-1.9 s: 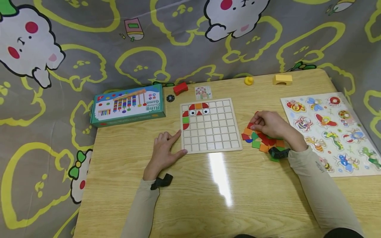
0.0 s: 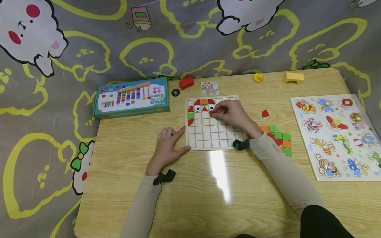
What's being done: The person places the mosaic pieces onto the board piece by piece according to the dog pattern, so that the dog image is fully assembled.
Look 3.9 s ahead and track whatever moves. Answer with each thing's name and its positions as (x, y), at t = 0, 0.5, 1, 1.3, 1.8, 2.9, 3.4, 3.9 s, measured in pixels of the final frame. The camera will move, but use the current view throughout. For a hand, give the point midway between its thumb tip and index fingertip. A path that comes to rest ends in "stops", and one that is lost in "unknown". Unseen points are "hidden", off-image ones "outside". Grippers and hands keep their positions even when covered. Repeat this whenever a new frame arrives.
red quarter-circle mosaic piece: (265, 114) (265, 114) (266, 114) (266, 114) (258, 114) (235, 116) (217, 119) (213, 121)
right hand: (219, 114) (219, 115) (250, 107) (271, 113) (265, 114) (242, 114) (225, 118) (221, 120)

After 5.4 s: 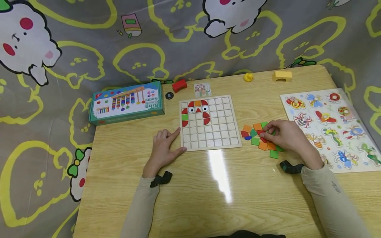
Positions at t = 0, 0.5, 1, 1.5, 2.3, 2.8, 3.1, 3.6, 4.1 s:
red quarter-circle mosaic piece: (261, 133) (258, 132) (240, 118) (208, 112) (193, 117) stops
right hand: (268, 133) (266, 134) (247, 117) (214, 112) (198, 117) stops

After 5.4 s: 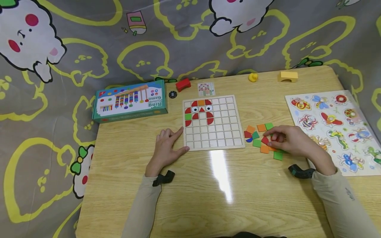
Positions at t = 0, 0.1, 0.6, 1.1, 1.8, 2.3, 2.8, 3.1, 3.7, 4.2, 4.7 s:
red quarter-circle mosaic piece: (265, 141) (264, 142) (260, 135) (218, 120) (196, 123) stops
orange square mosaic piece: (251, 130) (251, 130) (251, 130) (251, 130) (251, 130) (251, 130) (251, 130) (251, 129) (251, 128) (250, 127) (221, 114)
right hand: (272, 141) (272, 141) (269, 137) (224, 121) (201, 124) (202, 122) (204, 121) (238, 118) (254, 126) (255, 126) (227, 113)

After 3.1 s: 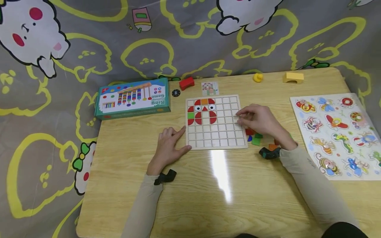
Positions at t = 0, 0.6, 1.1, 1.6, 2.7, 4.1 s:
orange square mosaic piece: (255, 130) (255, 129) (254, 128) (225, 114) (206, 121) (206, 121)
right hand: (242, 119) (258, 127) (258, 127) (230, 114) (212, 121) (280, 122)

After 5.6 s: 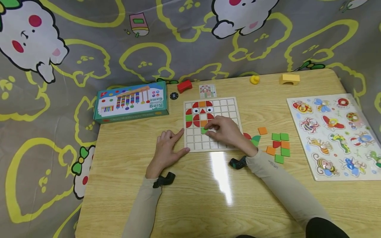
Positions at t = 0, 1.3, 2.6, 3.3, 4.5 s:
green square mosaic piece: (254, 143) (256, 144) (214, 134) (205, 136) (205, 137)
right hand: (212, 131) (257, 143) (220, 132) (212, 138) (280, 135)

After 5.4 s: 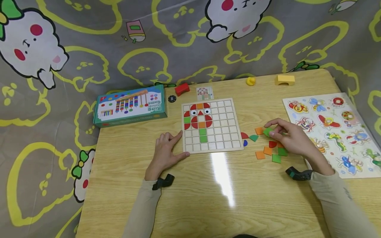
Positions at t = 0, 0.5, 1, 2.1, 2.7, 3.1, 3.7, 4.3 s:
green square mosaic piece: (268, 132) (224, 137) (205, 145) stops
orange square mosaic piece: (260, 131) (260, 131) (260, 131) (260, 131) (259, 130) (261, 132) (262, 126) (239, 120)
right hand: (271, 130) (231, 138) (211, 146) (218, 142) (263, 130) (263, 131) (265, 127) (245, 119)

